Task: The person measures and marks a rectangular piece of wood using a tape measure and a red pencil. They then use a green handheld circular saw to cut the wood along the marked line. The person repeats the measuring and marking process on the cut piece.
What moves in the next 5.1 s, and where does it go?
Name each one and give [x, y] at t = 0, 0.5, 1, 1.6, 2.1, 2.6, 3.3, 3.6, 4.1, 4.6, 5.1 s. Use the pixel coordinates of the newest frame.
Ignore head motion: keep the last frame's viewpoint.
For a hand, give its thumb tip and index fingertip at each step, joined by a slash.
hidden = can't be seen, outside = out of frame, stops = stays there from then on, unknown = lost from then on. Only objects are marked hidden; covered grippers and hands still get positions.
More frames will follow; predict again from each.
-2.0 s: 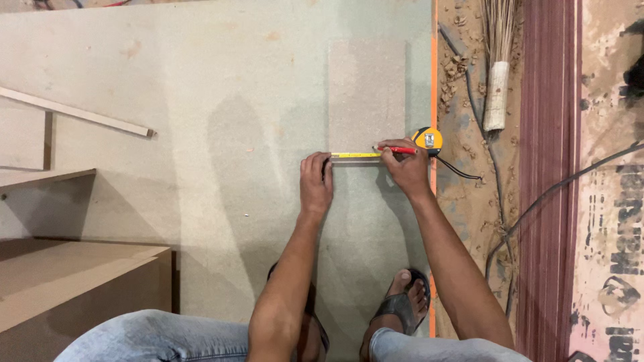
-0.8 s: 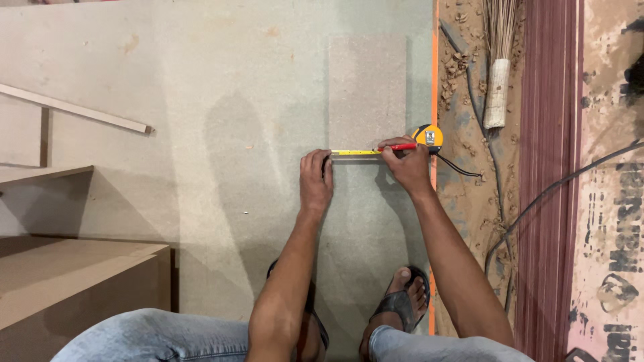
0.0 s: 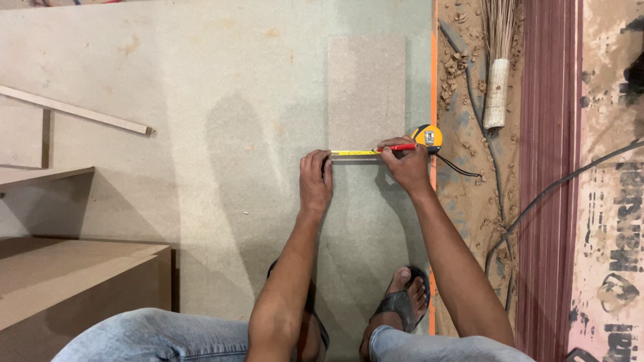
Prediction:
yellow and black tape measure: [428, 139] [428, 139] [428, 139] [428, 139] [428, 139] [420, 145] [423, 142] [422, 142] [424, 144] [421, 156] [405, 178]
red pencil: [397, 147] [398, 147] [397, 147] [397, 146] [406, 139] [431, 140] [436, 136] [436, 137] [443, 144] [447, 159] [428, 178]
left hand: [329, 162]/[328, 153] [329, 162]/[328, 152] [329, 162]/[328, 152] [328, 163]/[328, 153] [328, 163]/[327, 152] [329, 162]/[329, 153] [329, 163]/[329, 154] [329, 164]/[328, 154] [329, 162]/[327, 156] [354, 167]/[351, 156] [329, 152]/[319, 155]
right hand: [385, 149]/[381, 146] [387, 149]/[382, 145] [387, 148]/[382, 143] [387, 147]/[382, 142] [395, 138]/[389, 129] [423, 135]/[421, 124] [418, 145]/[428, 121] [418, 146]/[429, 122] [419, 146]/[439, 126] [420, 158]/[431, 146] [403, 178]/[412, 164]

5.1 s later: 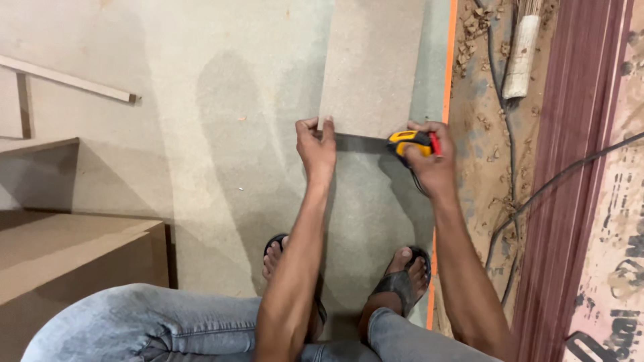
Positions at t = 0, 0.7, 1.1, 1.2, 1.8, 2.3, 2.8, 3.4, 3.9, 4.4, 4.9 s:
rectangular wood board: [371, 60] [370, 60] [380, 66] [391, 73] [407, 77] [378, 90] [359, 73] [359, 103] [328, 109] [334, 87] [334, 87]
yellow and black tape measure: [411, 145] [453, 140] [403, 161] [410, 158] [459, 78] hidden hidden hidden [470, 129] [407, 135] [389, 132]
red pencil: [435, 144] [486, 128] [424, 155] [430, 151] [467, 61] [429, 151] [410, 138] [420, 136] [510, 134] [420, 115] [404, 116]
left hand: [329, 118]/[319, 122] [341, 86]/[327, 96] [385, 123]/[362, 94] [391, 135]/[376, 105] [430, 160]/[417, 120] [359, 87]/[350, 64] [348, 102]/[363, 75] [316, 78]/[327, 28] [273, 114]/[267, 119] [380, 125]/[391, 133] [323, 132]/[325, 126]
right hand: [408, 145]/[418, 129] [464, 140]/[468, 118] [398, 160]/[403, 143] [407, 157]/[413, 140] [432, 68]/[442, 63] [396, 148]/[416, 141] [383, 142]/[394, 122] [392, 154]/[407, 135] [496, 112]/[469, 112] [398, 127]/[407, 121] [380, 127]/[388, 114]

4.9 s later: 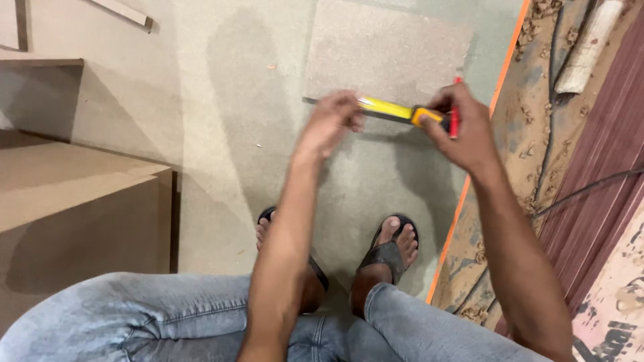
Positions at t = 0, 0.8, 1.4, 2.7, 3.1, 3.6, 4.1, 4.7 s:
yellow and black tape measure: [431, 119] [466, 115] [470, 102] [474, 85] stops
red pencil: [456, 108] [497, 104] [498, 93] [507, 71] [430, 92] stops
left hand: [356, 105]/[359, 97] [381, 116]/[379, 85] [389, 117]/[387, 84] [366, 121]/[368, 91] stops
right hand: [424, 115]/[437, 102] [468, 101]/[485, 92] [470, 87]/[489, 78] [503, 53]/[496, 41] [411, 84]/[406, 83] [401, 93]/[404, 94] stops

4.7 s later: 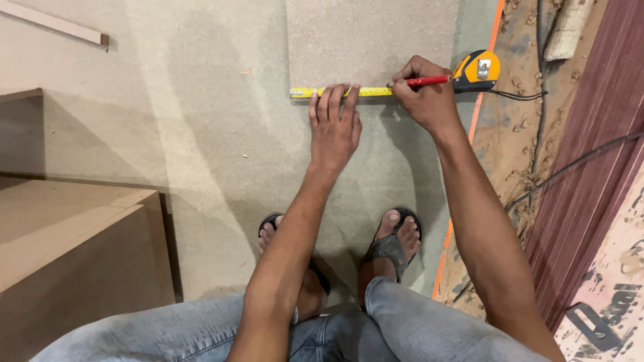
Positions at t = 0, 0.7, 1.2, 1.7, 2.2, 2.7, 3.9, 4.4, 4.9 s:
rectangular wood board: [371, 40] [371, 40] [371, 40] [371, 40] [371, 40] [371, 40] [371, 40] [366, 94] [360, 97]
yellow and black tape measure: [476, 71] [476, 71] [476, 71] [476, 71] [476, 71] [476, 71] [467, 79] [463, 117] [458, 49]
red pencil: [422, 81] [424, 81] [422, 97] [421, 100] [421, 101] [421, 102] [484, 82] [482, 123] [478, 54]
left hand: [357, 116]/[356, 87] [356, 117]/[355, 86] [353, 120]/[354, 91] [354, 124]/[355, 97] [354, 126]/[354, 99] [353, 127]/[353, 100] [355, 125]/[356, 94] [352, 139]/[352, 131] [343, 84]/[344, 72]
right hand: [396, 80]/[398, 83] [403, 79]/[403, 78] [397, 94]/[403, 87] [396, 97]/[404, 88] [396, 95]/[401, 86] [397, 97]/[402, 88] [463, 70]/[474, 48] [459, 139]/[467, 98] [453, 72]/[464, 31]

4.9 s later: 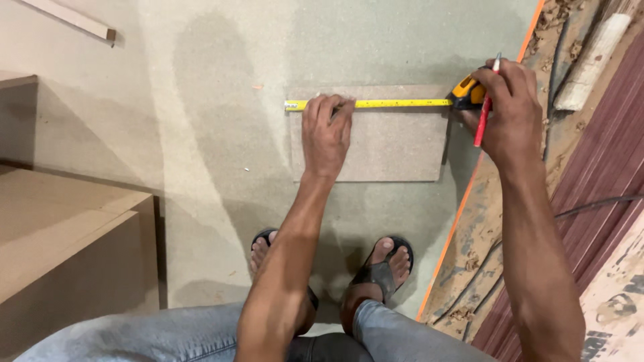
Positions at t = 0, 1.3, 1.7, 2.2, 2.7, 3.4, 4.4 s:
yellow and black tape measure: [468, 93] [467, 75] [481, 74] [481, 74] [481, 74] [481, 74] [473, 72]
red pencil: [487, 103] [499, 94] [429, 76] [422, 87] [423, 83] [424, 81] [500, 69]
left hand: [350, 113]/[352, 102] [348, 119]/[354, 93] [350, 120]/[355, 92] [359, 123]/[360, 92] [358, 121]/[359, 90] stops
right hand: [460, 115]/[477, 79] [476, 62]/[472, 44] [403, 76]/[392, 81] [397, 88]/[400, 86] [396, 85]/[400, 88] [396, 83]/[401, 85] [463, 96]/[482, 44]

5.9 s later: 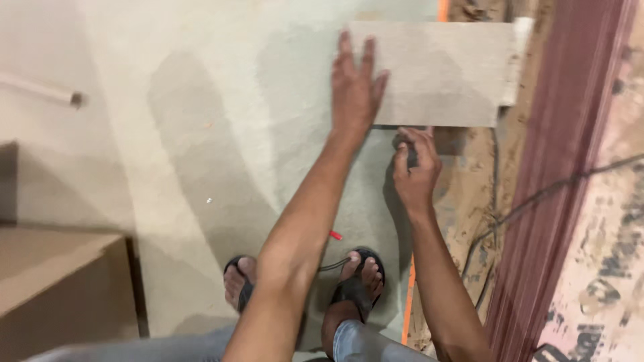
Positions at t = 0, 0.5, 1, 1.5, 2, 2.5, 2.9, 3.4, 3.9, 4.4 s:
rectangular wood board: [428, 74] [467, 153] stops
rectangular wood board: hidden outside outside outside outside [70, 107] [299, 103] [395, 175] [367, 176] [400, 148]
long thin wood strip: [35, 89] [35, 89] [35, 89] [31, 37] [156, 124] stops
left hand: [386, 73]/[369, 36] [264, 121]/[238, 102] [195, 104]/[161, 89] [274, 113]/[239, 89] [353, 137]/[332, 116] [361, 122]/[328, 103] [312, 127]/[280, 105] [359, 142]/[371, 131] [363, 134]/[362, 135] [405, 139]/[407, 110]
right hand: [406, 144]/[404, 131] [300, 143]/[289, 129] [218, 112]/[193, 90] [126, 117]/[52, 98] outside [57, 212]/[5, 99] [357, 197]/[296, 118] [443, 218]/[410, 207] [432, 239]/[431, 216] [448, 220]/[447, 209]

